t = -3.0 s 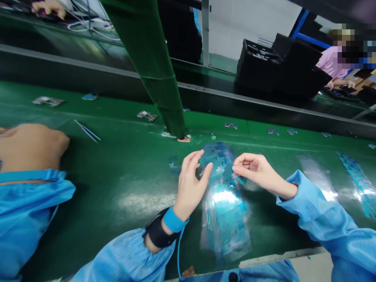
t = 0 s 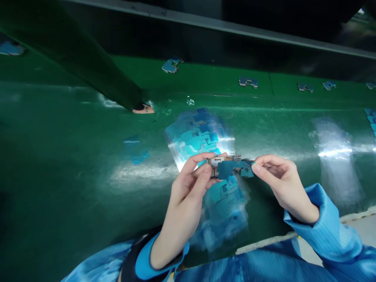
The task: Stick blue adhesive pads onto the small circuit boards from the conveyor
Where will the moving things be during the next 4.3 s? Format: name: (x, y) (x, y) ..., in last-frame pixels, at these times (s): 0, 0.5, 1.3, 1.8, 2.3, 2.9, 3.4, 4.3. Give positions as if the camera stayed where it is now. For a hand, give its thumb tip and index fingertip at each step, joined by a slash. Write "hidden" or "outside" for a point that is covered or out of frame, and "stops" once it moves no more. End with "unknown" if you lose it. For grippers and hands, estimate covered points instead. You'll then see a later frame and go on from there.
small circuit board: (224, 164) (235, 169) (233, 170) (233, 171) (233, 170) stops
left hand: (216, 163)/(216, 157) (221, 172)/(226, 158) (232, 188)/(227, 163) (232, 187)/(228, 164) (233, 184)/(227, 164) (232, 181)/(226, 163) (225, 176)/(225, 164) (224, 173)/(221, 164)

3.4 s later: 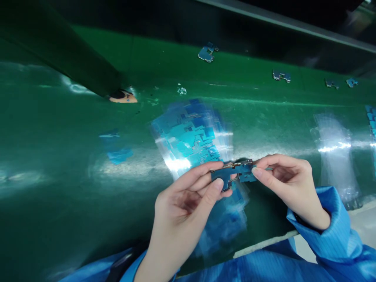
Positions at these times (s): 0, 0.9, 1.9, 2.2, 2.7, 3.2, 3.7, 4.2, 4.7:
blue adhesive pad: (233, 172) (231, 172) (227, 169) (226, 168) (242, 180) (225, 175) (229, 176) (230, 177) (235, 177)
small circuit board: (232, 171) (230, 172) (227, 169) (226, 168) (242, 181) (225, 174) (229, 175) (231, 176) (235, 177)
left hand: (224, 179)/(223, 165) (222, 175)/(219, 164) (222, 174)/(216, 163) (219, 174)/(213, 163) (242, 192)/(233, 190) (241, 188)/(223, 169) (241, 191)/(229, 174) (240, 191)/(234, 175) (240, 194)/(238, 198)
right hand: (253, 173)/(255, 172) (253, 171)/(255, 169) (253, 167)/(250, 168) (252, 170)/(247, 170) (256, 163)/(250, 161) (248, 180)/(237, 169) (251, 172)/(242, 166) (251, 171)/(243, 165) (258, 169)/(253, 161)

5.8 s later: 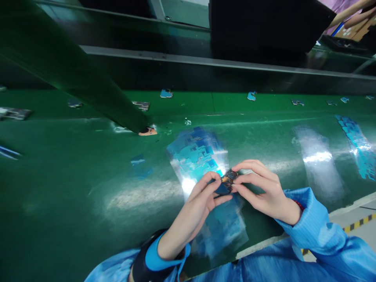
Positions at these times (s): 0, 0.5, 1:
blue adhesive pad: (224, 187) (217, 187) (216, 187)
small circuit board: (227, 183) (224, 180) (221, 178)
right hand: (237, 185)/(234, 187) (233, 202)/(228, 204) (232, 206)/(225, 212)

